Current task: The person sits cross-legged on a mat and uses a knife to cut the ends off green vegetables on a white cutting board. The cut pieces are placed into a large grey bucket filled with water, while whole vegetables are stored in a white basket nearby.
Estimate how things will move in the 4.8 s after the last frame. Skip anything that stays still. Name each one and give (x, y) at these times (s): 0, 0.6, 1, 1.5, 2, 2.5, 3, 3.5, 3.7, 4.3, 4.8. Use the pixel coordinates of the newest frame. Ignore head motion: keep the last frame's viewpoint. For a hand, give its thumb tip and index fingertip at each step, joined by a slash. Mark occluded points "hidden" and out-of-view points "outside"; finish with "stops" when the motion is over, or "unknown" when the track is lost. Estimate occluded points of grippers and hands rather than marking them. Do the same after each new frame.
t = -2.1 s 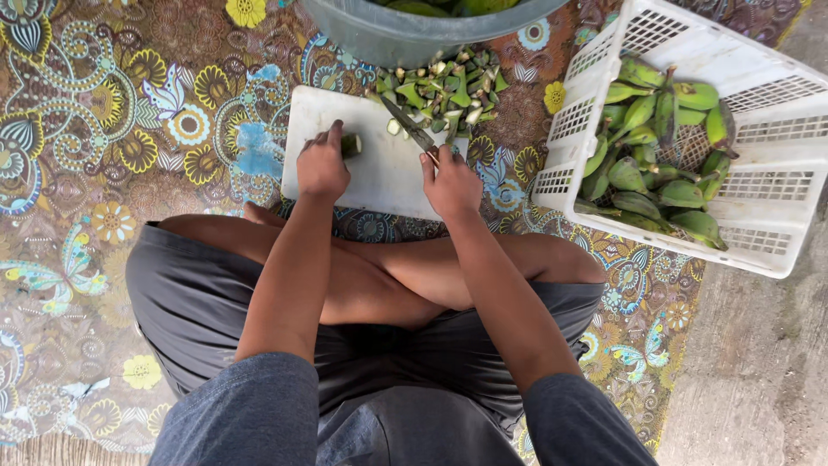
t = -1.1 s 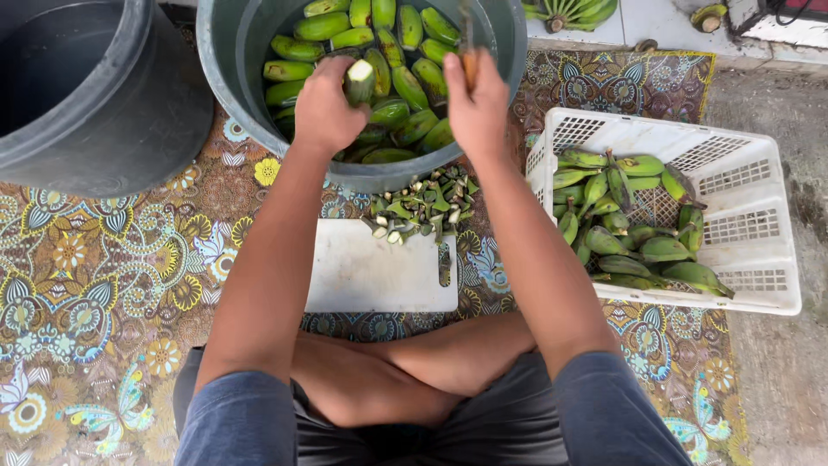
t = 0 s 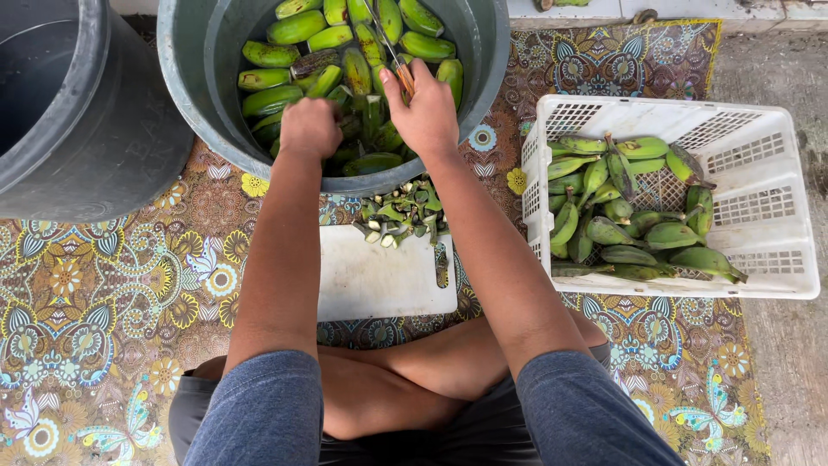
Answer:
knife with wooden handle: (392, 54) (634, 148) (653, 177) (659, 170) (649, 164) (419, 270) (421, 236) (364, 226) (391, 238) (455, 232) (381, 259)
green banana: (564, 227) (564, 227) (564, 227) (579, 209) (474, 270) (358, 283) (362, 279) (360, 281) (361, 280) (363, 277) (358, 271)
left hand: (331, 129)/(339, 125) (343, 93)/(351, 76) (587, 232)/(582, 224) (571, 232)/(568, 206) (464, 288)/(465, 257) (342, 301)/(342, 278) (344, 296)/(344, 283) (342, 295)/(342, 287) (343, 294)/(341, 287) (360, 289)/(354, 270) (347, 281)/(349, 270)
right hand: (383, 74)/(409, 95) (610, 159)/(624, 182) (627, 208)/(637, 213) (639, 205)/(638, 213) (630, 197)/(632, 204) (440, 279)/(446, 264) (425, 250)/(445, 241) (383, 238)/(392, 227) (407, 246)/(417, 238) (465, 240)/(483, 240) (384, 277)/(396, 285)

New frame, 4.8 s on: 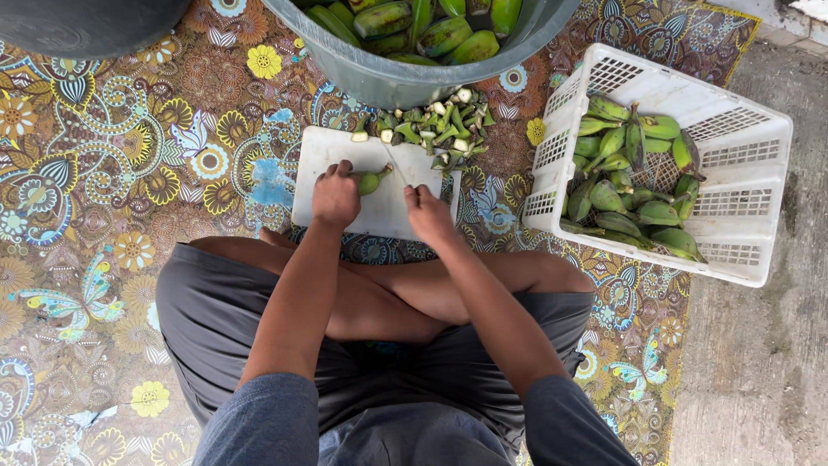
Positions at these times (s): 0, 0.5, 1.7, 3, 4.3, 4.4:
knife with wooden handle: (400, 172) (373, 182) (374, 185) (374, 187) (419, 172) (418, 178)
green banana: (366, 183) (362, 184) (361, 183) (360, 186) (356, 170) (355, 167)
left hand: (353, 190)/(357, 180) (355, 193)/(359, 191) (357, 194)/(360, 183) (356, 197)/(360, 184) (359, 179)/(360, 159) (346, 183)/(354, 168)
right hand: (402, 190)/(407, 203) (381, 211)/(378, 225) (388, 211)/(385, 219) (382, 207)/(382, 224) (425, 204)/(431, 202) (425, 204)/(426, 203)

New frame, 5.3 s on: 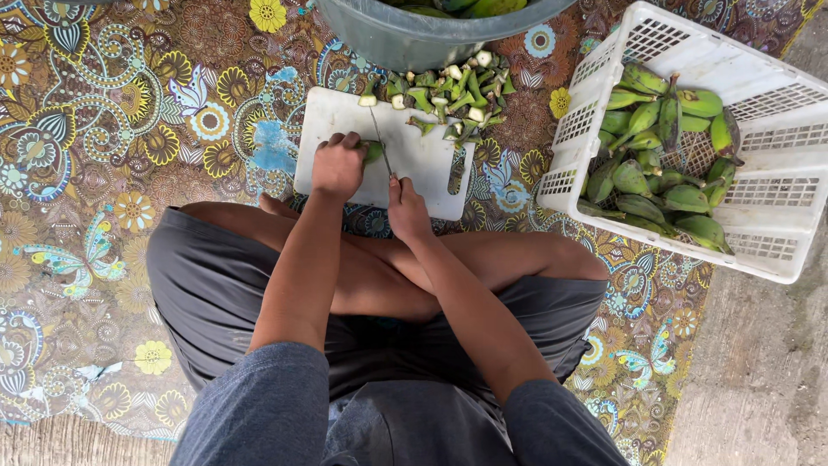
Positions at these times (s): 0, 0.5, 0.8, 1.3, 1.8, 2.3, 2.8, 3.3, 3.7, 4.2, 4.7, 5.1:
knife with wooden handle: (383, 149) (379, 147) (378, 147) (375, 147) (375, 147) (374, 147) (376, 147) (374, 151) (379, 158) (467, 113) (468, 128) (482, 127)
green banana: (369, 151) (369, 152) (368, 150) (365, 151) (366, 151) (366, 150) (367, 150) (367, 152) (364, 152) (364, 142) (373, 113) (438, 128)
left hand: (360, 155)/(364, 151) (364, 162)/(365, 151) (363, 162)/(364, 149) (363, 162)/(365, 148) (364, 161)/(365, 149) (362, 162)/(364, 152) (364, 162)/(365, 149) (365, 164)/(367, 152) (362, 160)/(364, 145) (357, 155)/(360, 133) (370, 132)/(369, 102) (432, 146)/(447, 111)
right hand: (396, 181)/(392, 194) (393, 182)/(387, 193) (392, 181)/(387, 191) (392, 182)/(386, 192) (392, 183)/(387, 192) (392, 184)/(387, 192) (390, 180)/(386, 188) (386, 179)/(385, 186) (386, 184)/(391, 198) (484, 146)/(501, 149) (480, 154)/(490, 156) (486, 149)/(496, 152)

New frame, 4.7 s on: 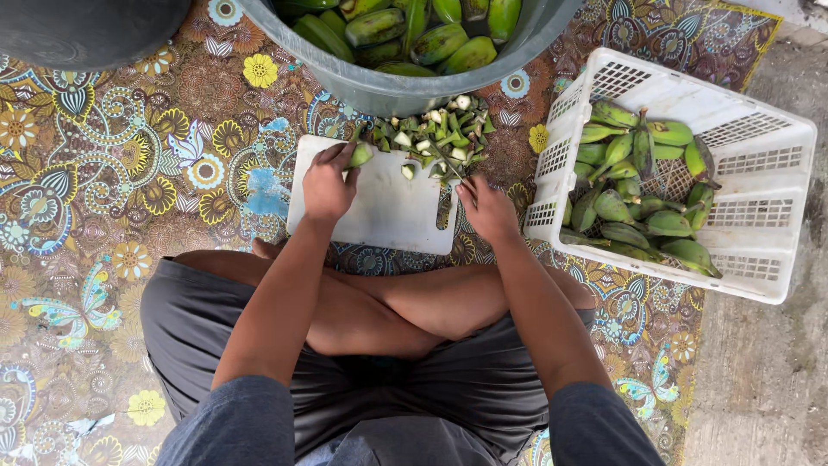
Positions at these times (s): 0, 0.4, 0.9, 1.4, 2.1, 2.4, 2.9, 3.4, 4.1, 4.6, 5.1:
knife with wooden handle: (448, 166) (461, 164) (483, 166) (503, 159) (704, 196) (708, 194) (717, 181) (736, 200) (579, 170) (477, 151) (383, 187)
green banana: (357, 155) (412, 172) outside hidden hidden hidden hidden hidden hidden hidden hidden
dark green banana: (585, 211) (585, 211) (585, 211) (585, 211) (585, 211) (585, 211) (594, 215) (607, 221) (323, 179) (352, 192) (350, 189)
left hand: (355, 173)/(353, 146) (408, 188)/(419, 156) outside (386, 36)/(405, 19) (491, 2)/outside (624, 187)/(628, 186) (609, 214)/(610, 206) (626, 205)/(670, 187) (321, 207)/(308, 183) (330, 205)/(339, 187) (330, 201)/(336, 191)
right hand: (461, 189)/(471, 190) (466, 185)/(476, 186) (477, 185)/(491, 191) (496, 177)/(504, 190) (676, 220)/(688, 231) (672, 221)/(680, 235) (676, 209)/(687, 228) (701, 213)/(698, 229) (534, 205)/(537, 212) (482, 168)/(501, 183) (396, 216)/(404, 221)

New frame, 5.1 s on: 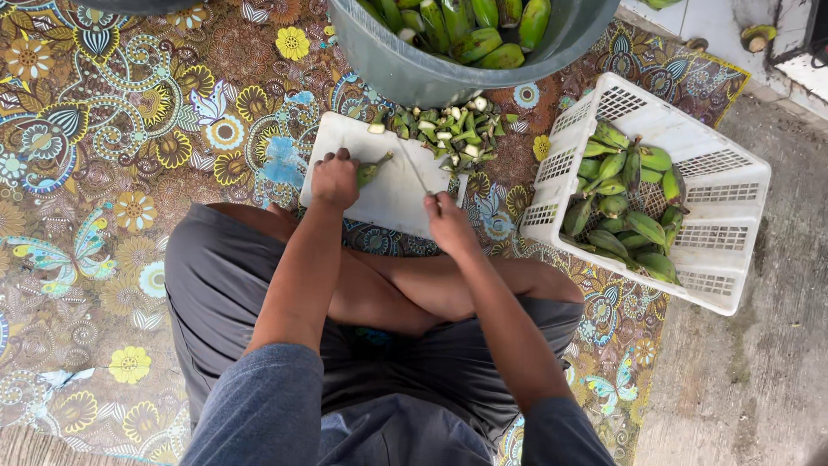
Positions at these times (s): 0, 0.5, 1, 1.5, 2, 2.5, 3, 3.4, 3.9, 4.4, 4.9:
knife with wooden handle: (414, 168) (376, 173) (376, 175) (374, 177) (374, 177) (372, 175) (371, 173) (374, 179) (426, 181) (394, 178) (391, 182)
left hand: (350, 180)/(356, 171) (353, 184)/(357, 187) (347, 183)/(355, 180) (349, 183)/(355, 181) (346, 183)/(356, 181) (348, 185)/(358, 182) (351, 186)/(356, 180) (352, 184)/(356, 175) (356, 178)/(350, 161) (356, 179)/(363, 149) (356, 182)/(364, 167)
right hand: (424, 196)/(427, 204) (385, 203)/(381, 214) (386, 204)/(388, 207) (384, 205)/(386, 208) (384, 206)/(382, 209) (383, 200)/(381, 206) (377, 192)/(377, 205) (386, 197)/(387, 215) (439, 196)/(448, 215) (414, 194)/(411, 217) (409, 193)/(412, 223)

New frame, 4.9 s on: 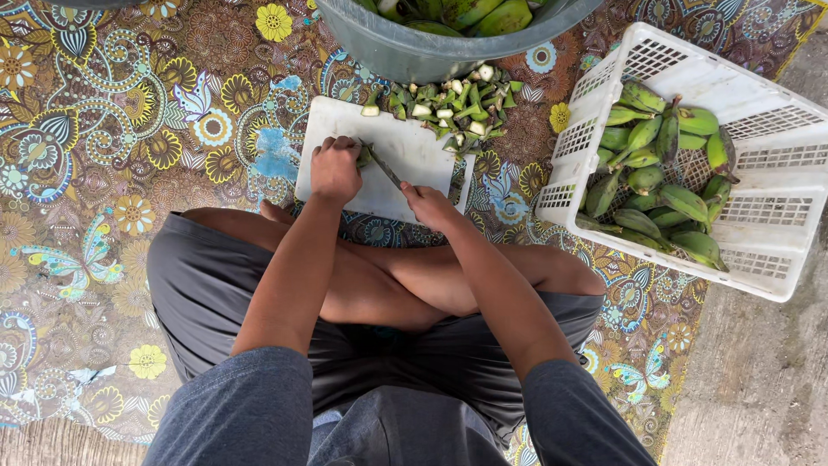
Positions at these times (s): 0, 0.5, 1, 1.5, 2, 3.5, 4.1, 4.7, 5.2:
knife with wooden handle: (386, 168) (378, 170) (378, 175) (427, 140) (398, 154) (366, 166) (365, 162) (485, 149) (686, 115)
dark green banana: (362, 155) (355, 159) (348, 159) (351, 158) (348, 156) (355, 158) (349, 155) (354, 150) outside
left hand: (351, 169)/(359, 152) (345, 171)/(348, 157) (339, 174)/(338, 165) (343, 150)/(322, 154) (341, 154)/(308, 137) (344, 168)/(347, 160) (345, 167)/(348, 155) (355, 165)/(352, 137) outside
right hand: (405, 179)/(411, 211) (400, 184)/(405, 214) (400, 191)/(407, 212) (429, 166)/(444, 181) (408, 180)/(409, 191) (378, 198)/(377, 202) (372, 186)/(378, 199) (489, 183)/(505, 194) (644, 155)/(632, 179)

